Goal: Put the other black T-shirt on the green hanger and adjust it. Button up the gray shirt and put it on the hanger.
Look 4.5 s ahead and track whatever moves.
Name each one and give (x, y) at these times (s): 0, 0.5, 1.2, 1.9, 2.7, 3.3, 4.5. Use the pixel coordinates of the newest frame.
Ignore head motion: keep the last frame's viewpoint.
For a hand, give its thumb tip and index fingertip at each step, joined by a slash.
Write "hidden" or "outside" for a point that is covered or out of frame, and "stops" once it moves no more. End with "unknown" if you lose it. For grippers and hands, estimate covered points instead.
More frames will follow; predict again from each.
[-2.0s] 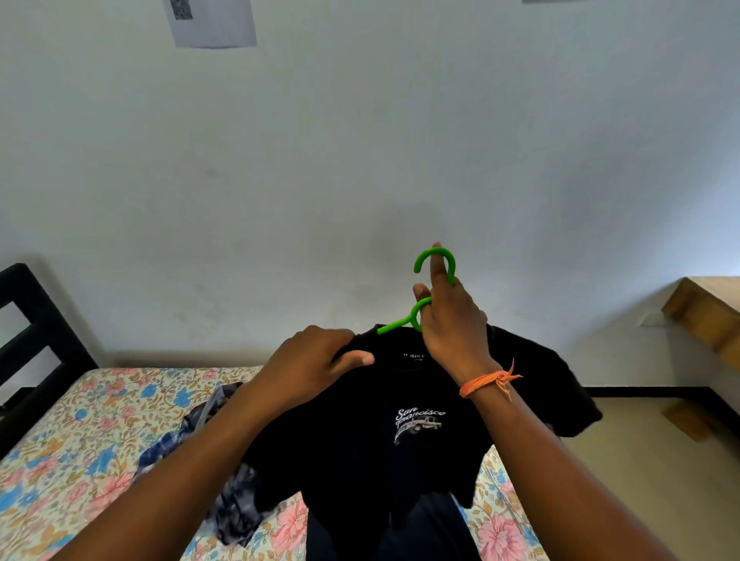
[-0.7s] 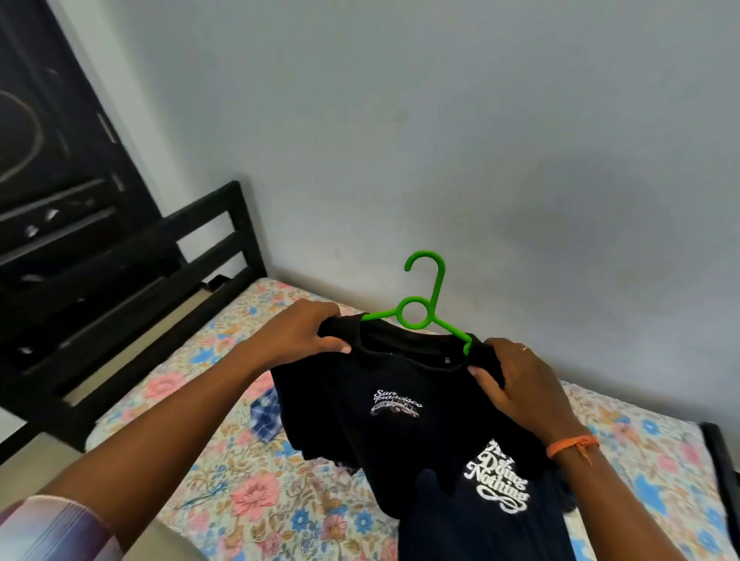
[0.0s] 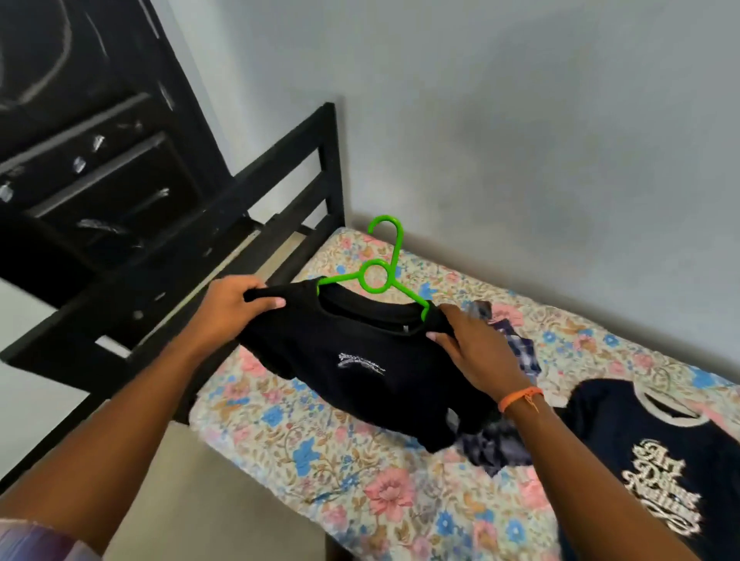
black San Francisco T-shirt: (361, 368) (322, 335) (331, 342) (321, 346) (320, 367) (317, 366) (336, 357)
green plastic hanger: (377, 273) (350, 259) (360, 277) stops
gray patterned button-up shirt: (497, 428) (497, 428) (497, 428) (497, 428) (497, 428) (497, 428) (494, 389)
left hand: (283, 304)/(269, 308) (270, 268)/(255, 259) (285, 360)/(271, 366) (250, 357)/(257, 354) (268, 386)/(267, 394) (232, 408)/(208, 421) (492, 397)/(484, 400)
right hand: (429, 332)/(438, 307) (365, 288)/(372, 278) (358, 351)/(372, 343) (350, 391)/(339, 400) (345, 470)/(344, 465) (352, 475)/(350, 482) (541, 436)/(536, 446)

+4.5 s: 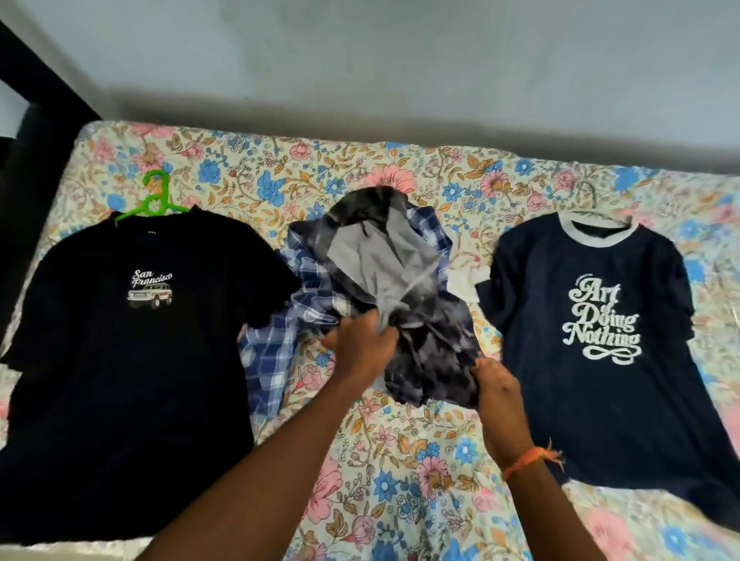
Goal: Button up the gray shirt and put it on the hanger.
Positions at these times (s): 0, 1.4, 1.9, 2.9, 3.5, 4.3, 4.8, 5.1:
gray patterned button-up shirt: (399, 301) (361, 415) (358, 394) (344, 401) (349, 390) (337, 520) outside outside
blue plaid shirt: (306, 295) (356, 281) (383, 195) (370, 224) (376, 199) (322, 378) stops
left hand: (393, 329)/(383, 339) (309, 441)/(323, 418) (293, 431)/(298, 406) (298, 431)/(304, 397) (317, 419)/(307, 400) outside outside unknown
right hand: (474, 363)/(470, 382) (395, 270)/(401, 259) (450, 117)/(466, 110) (297, 302)/(315, 290) (360, 231)/(362, 190) (373, 552)/(341, 558) outside unknown

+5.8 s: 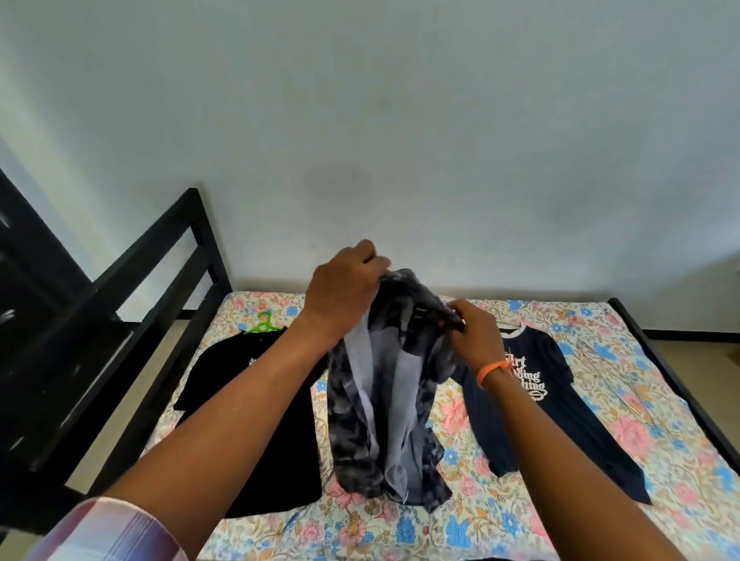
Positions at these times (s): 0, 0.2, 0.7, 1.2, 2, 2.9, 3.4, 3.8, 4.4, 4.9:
gray patterned button-up shirt: (387, 387) (382, 398) (389, 412) (392, 393) (390, 401) (396, 409) (394, 408) (391, 414) stops
left hand: (370, 278)/(377, 272) (349, 291)/(344, 296) (351, 376)/(343, 384) (378, 412)/(363, 416) (352, 430)/(349, 439) (400, 478)/(393, 483) (391, 517)/(384, 514) (398, 502)/(395, 512) (405, 498)/(398, 491) (396, 502)/(398, 503)
right hand: (446, 328)/(445, 320) (456, 338)/(460, 318) (461, 379)/(461, 385) (423, 414)/(435, 414) (440, 433)/(438, 435) (438, 497)/(444, 478) (403, 502)/(413, 507) (409, 493)/(419, 503) (419, 500)/(413, 496) (415, 515)/(412, 509)

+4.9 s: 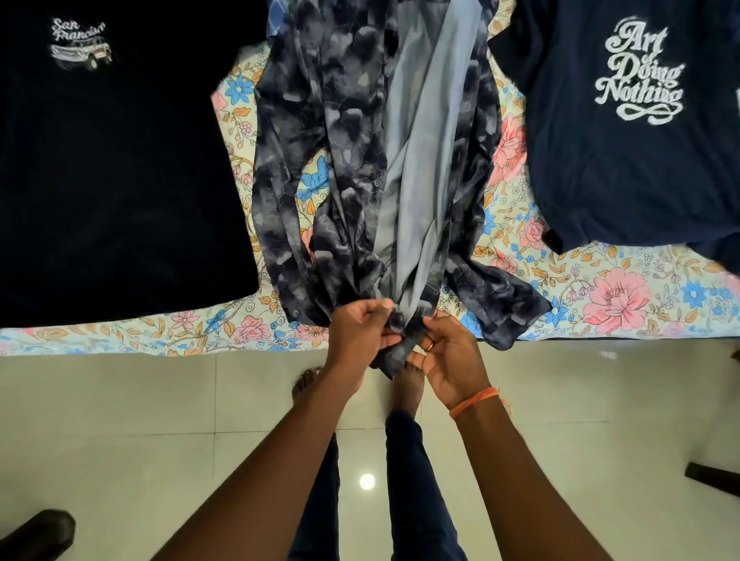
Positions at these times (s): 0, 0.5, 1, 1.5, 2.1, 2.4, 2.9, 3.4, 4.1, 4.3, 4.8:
gray patterned button-up shirt: (382, 156) (383, 151) (382, 141) (378, 146) (382, 145) (382, 144) (382, 151) (383, 210) (389, 228) (386, 217) (378, 217)
left hand: (388, 306)/(391, 306) (378, 325)/(378, 325) (389, 326)/(400, 322) (378, 336)/(376, 332) (384, 323)/(386, 335) (386, 321)/(390, 328) (392, 320)/(400, 324) (384, 297)/(391, 301) (411, 299)/(409, 286) (400, 285)/(407, 280) (398, 287)/(401, 282)
right hand: (421, 324)/(415, 314) (406, 326)/(403, 327) (405, 322)/(406, 322) (391, 326)/(388, 331) (403, 328)/(403, 326) (407, 328)/(408, 321) (407, 331)/(410, 327) (396, 308)/(391, 309) (406, 292)/(407, 303) (404, 288)/(407, 293) (400, 296)/(403, 292)

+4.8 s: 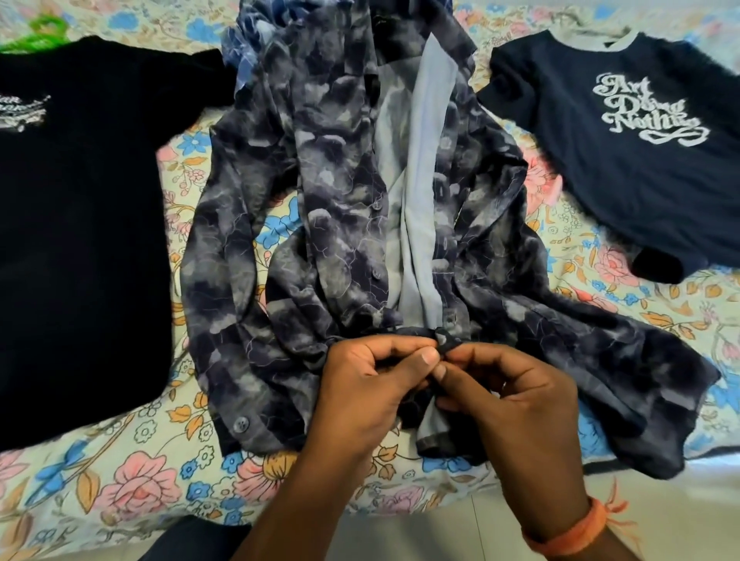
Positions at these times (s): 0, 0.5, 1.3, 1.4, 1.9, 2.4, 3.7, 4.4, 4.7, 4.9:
gray patterned button-up shirt: (382, 226) (380, 229) (386, 232) (386, 233) (386, 234) (384, 221) (372, 230) (363, 236) (357, 239) (355, 241)
left hand: (433, 355)/(437, 343) (431, 357)/(434, 346) (437, 359)/(448, 368) (441, 357)/(448, 373) (463, 437)/(461, 447) (407, 313)/(401, 322) (336, 346)/(349, 354) (352, 331)/(359, 344) (368, 307)/(378, 310) (367, 313)/(375, 313)
right hand: (442, 368)/(447, 358) (438, 375)/(444, 365) (455, 368)/(452, 377) (451, 368)/(450, 376) (458, 335)/(464, 340) (436, 317)/(439, 326) (392, 317)/(401, 329) (393, 322)/(394, 326) (393, 321)/(395, 316) (386, 322)/(390, 318)

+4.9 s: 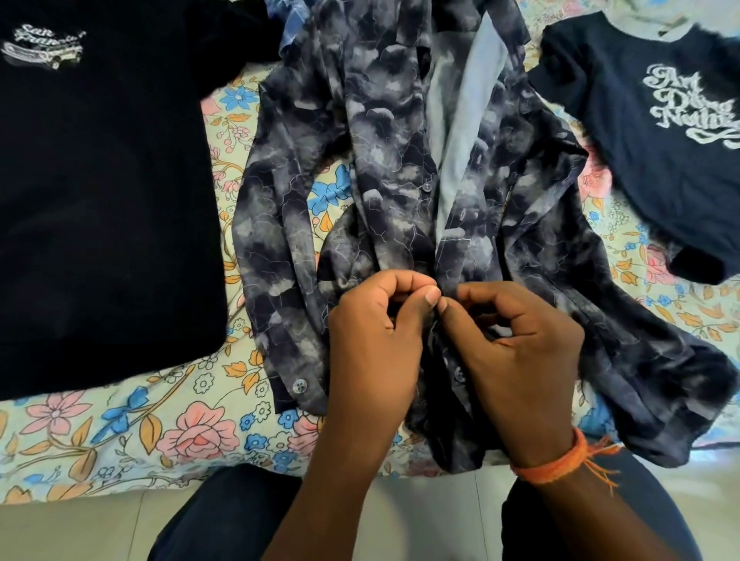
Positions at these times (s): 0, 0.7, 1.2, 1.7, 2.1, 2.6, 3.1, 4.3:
gray patterned button-up shirt: (425, 214) (421, 212) (426, 210) (430, 214) (431, 193) (423, 190) (430, 162) (431, 149)
left hand: (429, 287)/(440, 287) (431, 282)/(437, 286) (443, 293)/(443, 286) (417, 285)/(430, 282) (408, 288)/(416, 280) (402, 285)/(407, 283) (414, 280)/(428, 286) (427, 279)/(431, 279)
right hand: (450, 296)/(453, 293) (441, 299)/(442, 292) (436, 299)/(442, 306) (427, 298)/(435, 291) (419, 286)/(425, 285) (417, 284)/(418, 287) (426, 293)/(431, 290) (443, 270)/(443, 266)

